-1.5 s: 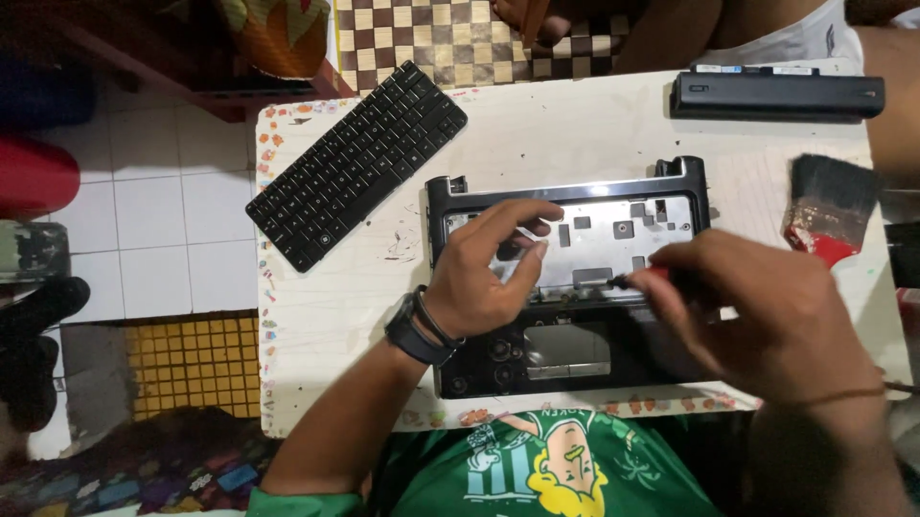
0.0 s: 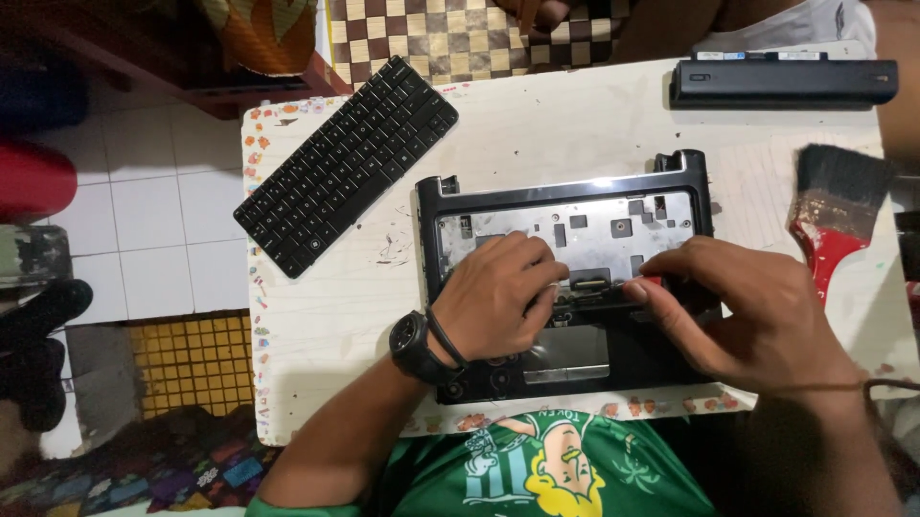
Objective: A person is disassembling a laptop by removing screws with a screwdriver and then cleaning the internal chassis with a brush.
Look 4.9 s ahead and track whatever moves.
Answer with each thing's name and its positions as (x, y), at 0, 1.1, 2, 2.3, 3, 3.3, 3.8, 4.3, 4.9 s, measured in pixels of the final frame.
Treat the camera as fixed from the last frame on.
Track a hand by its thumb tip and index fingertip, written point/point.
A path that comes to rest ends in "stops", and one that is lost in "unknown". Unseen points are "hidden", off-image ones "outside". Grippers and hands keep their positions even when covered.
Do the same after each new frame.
red-handled screwdriver: (644, 283) (616, 306) (604, 303) (604, 302) (604, 303) (607, 301) (609, 299) (597, 295) (701, 215)
left hand: (551, 286)/(561, 277) (556, 288)/(575, 277) (609, 329)/(622, 296) (593, 315)/(596, 311) (573, 308)/(600, 311) (592, 314)/(601, 303) (555, 317)/(611, 322) (568, 307)/(597, 304) (592, 316)/(589, 268)
right hand: (634, 297)/(643, 281) (633, 335)/(618, 306) (604, 324)/(629, 317) (585, 340)/(622, 302) (611, 331)/(612, 307) (568, 319)/(649, 312) (584, 304)/(640, 308) (590, 316)/(617, 308) (684, 208)/(710, 193)

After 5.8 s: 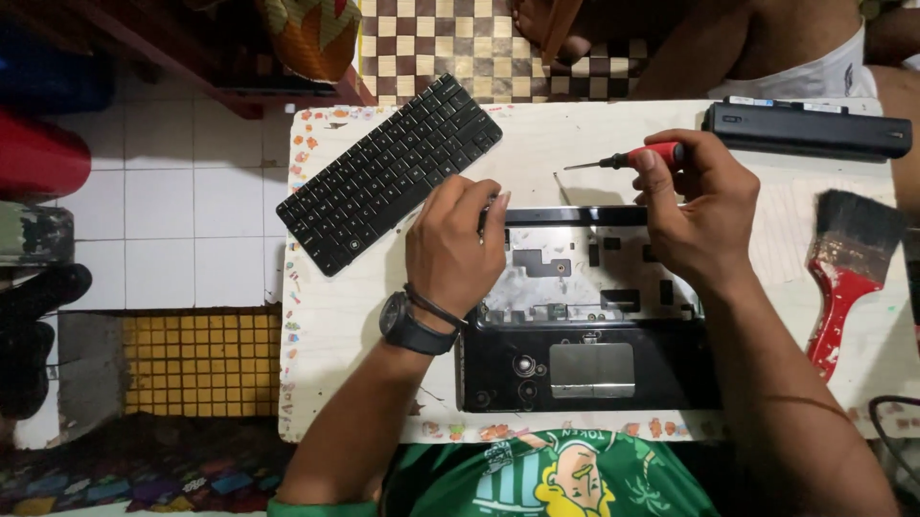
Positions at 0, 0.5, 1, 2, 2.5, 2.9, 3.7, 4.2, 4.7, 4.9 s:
red-handled screwdriver: (630, 158) (619, 163) (616, 182) (632, 193) (641, 193) (645, 196) (645, 200) (644, 204) (647, 199) (641, 209)
left hand: (501, 198)/(497, 190) (514, 203)/(506, 197) (530, 212)/(519, 194) (553, 233)/(540, 215) (550, 222)/(545, 212) (550, 223)/(549, 213) (551, 218)/(557, 222) (552, 218)/(561, 229) (504, 188)/(509, 178) (512, 224)/(509, 207)
right hand: (641, 151)/(646, 146) (631, 158)/(635, 144) (640, 176)/(641, 164) (672, 192)/(660, 173) (685, 188)/(670, 173) (693, 198)/(669, 177) (681, 192)/(662, 173) (677, 196)/(658, 175) (684, 204)/(669, 179) (662, 217)/(656, 194)

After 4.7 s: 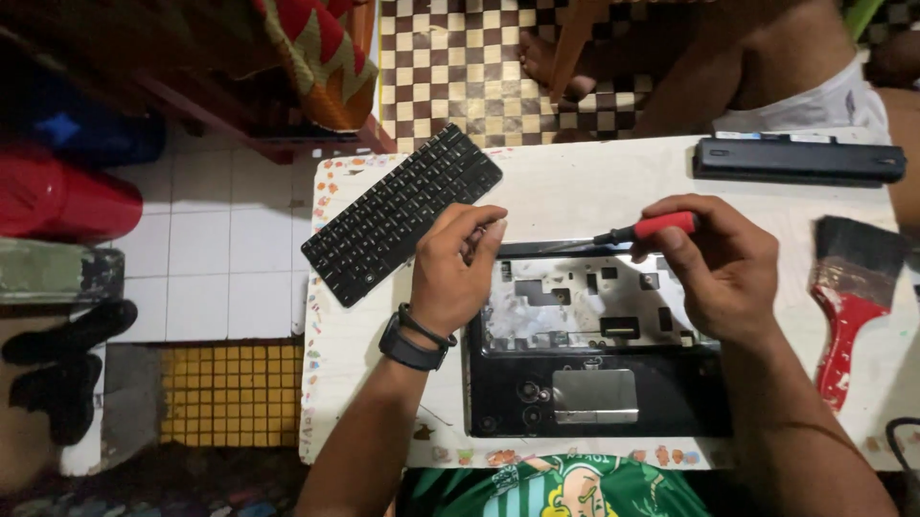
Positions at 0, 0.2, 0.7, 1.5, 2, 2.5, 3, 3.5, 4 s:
red-handled screwdriver: (630, 233) (623, 242) (563, 253) (504, 246) (484, 243) (489, 250) (495, 254) (486, 250) (471, 261)
left hand: (500, 225)/(506, 216) (512, 256)/(509, 241) (483, 248)/(497, 242) (482, 250)/(489, 239) (492, 263)/(494, 251) (494, 263)/(494, 247) (485, 264)/(491, 232) (477, 268)/(495, 224) (490, 279)/(495, 241)
right hand: (663, 236)/(650, 213) (642, 249)/(636, 228) (568, 261)/(569, 244) (501, 258)/(501, 241) (470, 255)/(520, 254) (464, 267)/(504, 248) (476, 262)/(522, 248) (458, 283)/(503, 242) (463, 285)/(475, 251)

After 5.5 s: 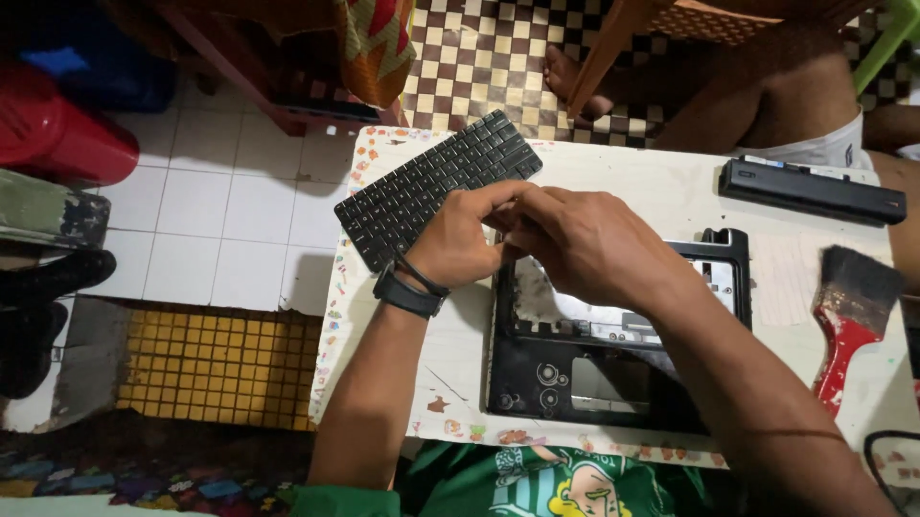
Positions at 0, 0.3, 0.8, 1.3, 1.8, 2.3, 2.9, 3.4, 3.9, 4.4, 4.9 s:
red-handled screwdriver: hidden hidden hidden (508, 214) (507, 218) (512, 214) (683, 258) (806, 290) (799, 303) stops
red-handled paintbrush: (850, 322) (850, 322) (850, 322) (850, 322) (850, 322) (850, 322) (850, 322) (850, 322) (850, 322) (851, 324) (776, 286)
left hand: (533, 237)/(550, 196) (550, 225)/(549, 216) (537, 251)/(513, 243) (524, 247)/(505, 247) (517, 238)/(502, 251) (528, 250)/(513, 251) (536, 261)/(521, 245) (552, 250)/(525, 252) (553, 246)/(526, 252) stops
right hand: (517, 234)/(520, 228) (506, 235)/(525, 221) (514, 232)/(526, 224) (513, 235)/(517, 230) (519, 238)/(517, 238) (527, 241)/(529, 228) (718, 263)/(713, 218) (792, 322)/(798, 291) (783, 346)/(779, 329) (825, 360)/(861, 366) (777, 356)/(783, 320)

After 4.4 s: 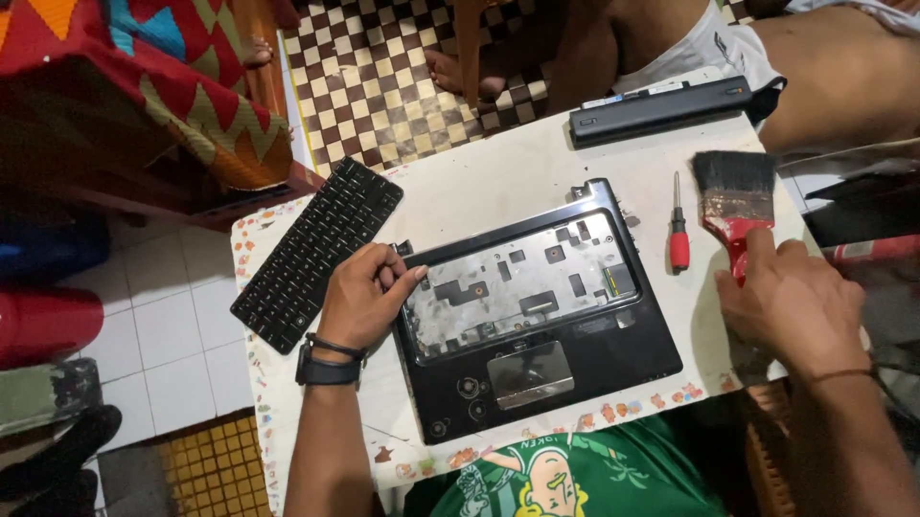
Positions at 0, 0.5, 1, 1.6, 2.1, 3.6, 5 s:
red-handled paintbrush: (740, 223) (651, 217) (518, 361) (486, 338) (509, 335) (552, 365) (639, 340)
left hand: (422, 269)/(394, 286) (419, 268)/(394, 283) (402, 253)/(379, 285) (410, 251)/(422, 254) (493, 259)/(481, 280) (401, 278)/(378, 253) (399, 276)/(379, 254)
right hand: (721, 270)/(762, 260) (668, 288)/(663, 250) (581, 402)/(526, 360) (545, 368)/(499, 344) (537, 357)/(505, 332) (607, 387)/(562, 363) (709, 366)/(667, 345)

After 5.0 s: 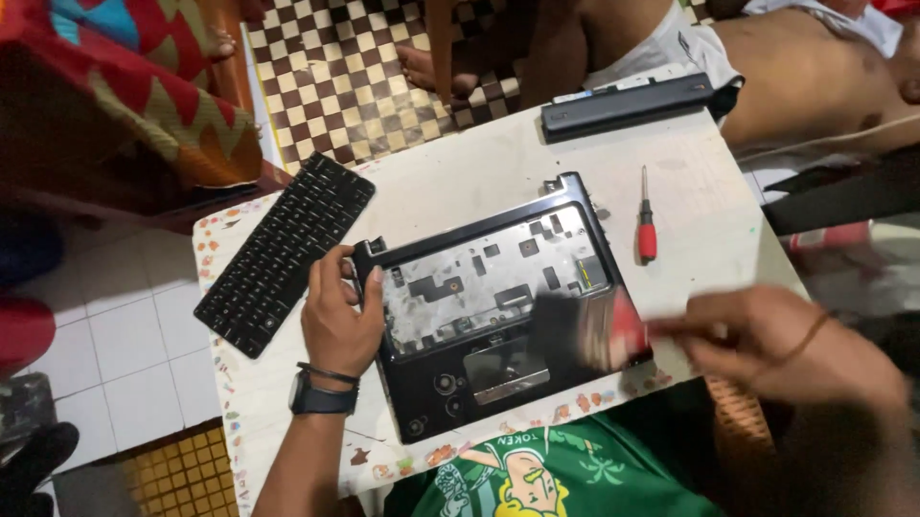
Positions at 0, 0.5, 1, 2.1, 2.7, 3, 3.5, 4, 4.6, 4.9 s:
red-handled paintbrush: (615, 329) (592, 251) (587, 234) (561, 211) (570, 204) (714, 157) (699, 221) (680, 220) stops
black laptop chassis: (497, 307) (501, 305) (499, 312) (459, 305) (462, 293) (466, 288) (459, 293) stops
black laptop keyboard: (285, 254) (285, 254) (285, 254) (285, 254) (285, 254) (285, 254) (285, 254) (285, 254) (283, 258) (251, 274)
left hand: (375, 272)/(354, 250) (374, 274)/(343, 251) (394, 308)/(366, 300) (348, 288)/(330, 287) (344, 293)/(324, 278) (345, 294)/(318, 274) (346, 303)/(315, 274) (289, 287)/(242, 265) (303, 290)/(199, 258) (276, 303)/(198, 326)
right hand: (683, 351)/(642, 332) (626, 304)/(627, 275) (605, 294)/(624, 293) (573, 267)/(587, 262) (580, 261)/(591, 254) (706, 225)/(729, 195) (698, 268)/(720, 250) (676, 252)/(719, 248) (468, 403)/(449, 297) (469, 397)/(453, 297)

